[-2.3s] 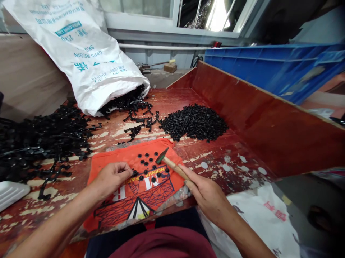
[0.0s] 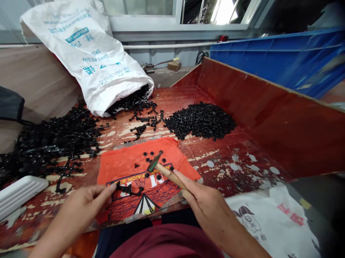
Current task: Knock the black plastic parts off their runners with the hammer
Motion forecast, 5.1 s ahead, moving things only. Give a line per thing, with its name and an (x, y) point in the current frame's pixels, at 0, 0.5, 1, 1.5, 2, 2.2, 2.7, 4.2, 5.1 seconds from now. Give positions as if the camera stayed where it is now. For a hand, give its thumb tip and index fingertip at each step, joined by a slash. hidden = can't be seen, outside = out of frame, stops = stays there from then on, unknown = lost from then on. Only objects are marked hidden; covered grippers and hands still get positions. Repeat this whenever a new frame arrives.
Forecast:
small wooden-handled hammer: (170, 175) (156, 196) (165, 202) (178, 201) (178, 201) (180, 198) (174, 175) (183, 171) (180, 170)
black plastic runner: (128, 190) (134, 176) (126, 173) (142, 177) (142, 179) (143, 179) (143, 179) (141, 172) (142, 170)
left hand: (119, 185)/(106, 201) (136, 174)/(129, 188) (128, 178)/(126, 171) (145, 171)/(139, 183) (146, 173)/(142, 183) (146, 174)/(144, 183) (147, 172)/(139, 184) (152, 166)/(146, 168) (152, 167)/(145, 168)
right hand: (187, 189)/(174, 170) (174, 205)/(159, 188) (185, 211)/(167, 194) (196, 213)/(178, 192) (195, 213)/(179, 192) (198, 209)/(180, 188) (195, 188)/(179, 170) (198, 185)/(185, 167) (197, 183)/(182, 165)

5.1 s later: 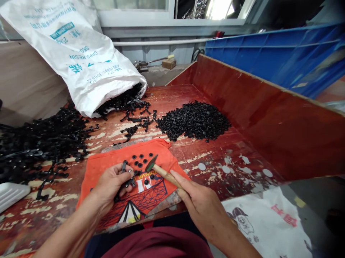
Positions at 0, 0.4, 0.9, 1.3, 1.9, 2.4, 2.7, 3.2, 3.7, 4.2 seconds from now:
small wooden-handled hammer: (167, 176) (160, 174) (155, 178) (159, 171) (167, 167) (166, 172) (172, 173) (171, 176) (160, 175) (156, 176)
right hand: (185, 189)/(170, 170) (178, 186)/(166, 167) (170, 189)/(161, 171) (171, 187)/(164, 168) (180, 183)/(171, 162) (181, 183)/(171, 165) (185, 185)/(176, 167) (185, 189)/(176, 170) (176, 188)/(166, 169) (173, 186)/(163, 167)

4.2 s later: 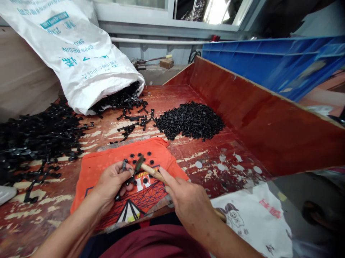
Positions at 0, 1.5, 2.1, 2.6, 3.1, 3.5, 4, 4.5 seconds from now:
small wooden-handled hammer: (156, 175) (171, 169) (170, 168) (169, 169) (150, 154) (150, 153) (159, 145) (159, 153)
black plastic runner: (127, 176) (120, 148) (120, 148) (121, 147) (120, 147) (119, 146) stops
left hand: (137, 170)/(131, 170) (130, 151)/(124, 145) (131, 151)/(124, 145) (132, 149)/(123, 146) (131, 148)/(124, 146) stops
right hand: (172, 184)/(163, 165) (184, 181)/(175, 165) (183, 180)/(172, 163) (183, 180)/(172, 163) (162, 164)/(153, 149) (162, 162)/(153, 148) (169, 156)/(162, 141) (170, 163)/(163, 149)

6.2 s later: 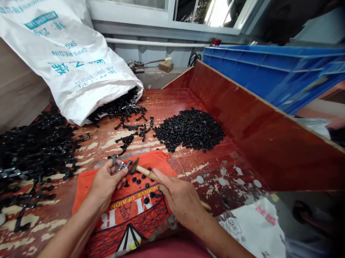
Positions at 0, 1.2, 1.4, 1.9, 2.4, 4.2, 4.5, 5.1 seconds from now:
small wooden-handled hammer: (150, 175) (168, 171) (166, 173) (166, 174) (159, 176) (180, 167) (182, 170) (180, 165)
black plastic runner: (120, 165) (118, 172) (121, 171) (122, 172) (122, 171) hidden hidden hidden
left hand: (132, 166)/(122, 164) (131, 175)/(123, 169) (135, 174)/(125, 168) stops
right hand: (163, 185)/(155, 170) (179, 180)/(171, 165) (177, 183)/(170, 167) (176, 183)/(169, 168) (174, 188)/(165, 171) (191, 178)/(183, 161) (191, 179)/(183, 164) (187, 173)/(183, 166)

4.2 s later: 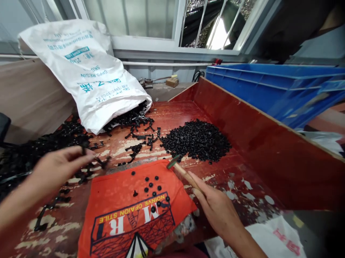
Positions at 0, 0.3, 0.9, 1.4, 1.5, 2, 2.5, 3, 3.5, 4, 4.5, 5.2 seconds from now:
small wooden-handled hammer: (187, 176) (188, 180) (186, 175) (194, 191) (194, 191) (194, 191) (194, 191) (188, 179) (183, 186) (145, 191) (141, 194) (160, 186)
black plastic runner: hidden hidden (123, 159) (114, 193) (114, 195) (91, 199) (101, 200) (114, 194) (116, 194) (118, 193) (121, 195) (117, 192)
right hand: (197, 187)/(188, 171) (197, 189)/(189, 174) (193, 183)/(189, 175) (133, 196)/(134, 199) (131, 198)/(133, 200) (138, 175)/(135, 175) (129, 194)/(127, 187) (195, 186)/(197, 187) (192, 194)/(182, 185) (161, 204)/(148, 185) (159, 208)/(146, 187) (172, 196)/(159, 175)

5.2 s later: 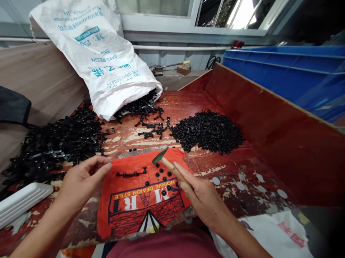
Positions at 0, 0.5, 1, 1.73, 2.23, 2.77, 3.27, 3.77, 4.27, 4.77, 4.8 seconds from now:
small wooden-handled hammer: (175, 171) (149, 172) (152, 191) (171, 195) (169, 207) (177, 200) (187, 197) (187, 197) (184, 198) stops
black plastic runner: (131, 174) (130, 169) (132, 177) (143, 182) (132, 176) (122, 185) (129, 185) (136, 186) stops
left hand: (118, 170)/(117, 166) (126, 175)/(128, 173) (131, 180)/(134, 174) (141, 176)/(142, 179) (119, 184)/(121, 163) (123, 179)/(120, 171) unknown
right hand: (184, 182)/(172, 162) (158, 181)/(149, 166) (169, 199)/(153, 182) (183, 208)/(168, 185) (184, 214)/(164, 193) (188, 209)/(172, 189) (194, 208)/(180, 185) (196, 209)/(181, 186) (192, 210)/(180, 188) stops

